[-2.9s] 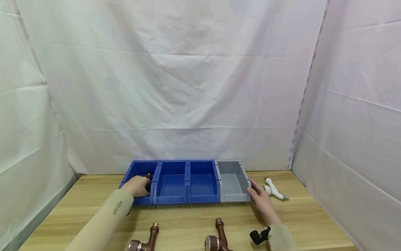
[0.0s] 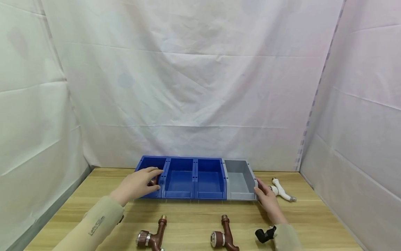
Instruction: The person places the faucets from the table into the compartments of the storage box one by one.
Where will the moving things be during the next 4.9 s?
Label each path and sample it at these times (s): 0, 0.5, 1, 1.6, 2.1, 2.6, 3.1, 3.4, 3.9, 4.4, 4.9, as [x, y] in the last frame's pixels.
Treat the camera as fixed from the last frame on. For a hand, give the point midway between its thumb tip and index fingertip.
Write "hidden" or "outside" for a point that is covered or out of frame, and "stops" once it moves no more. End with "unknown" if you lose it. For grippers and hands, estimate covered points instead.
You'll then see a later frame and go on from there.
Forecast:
left hand: [160, 180] [163, 189] [164, 204] [166, 223] [168, 233] [167, 239] [166, 250] outside stops

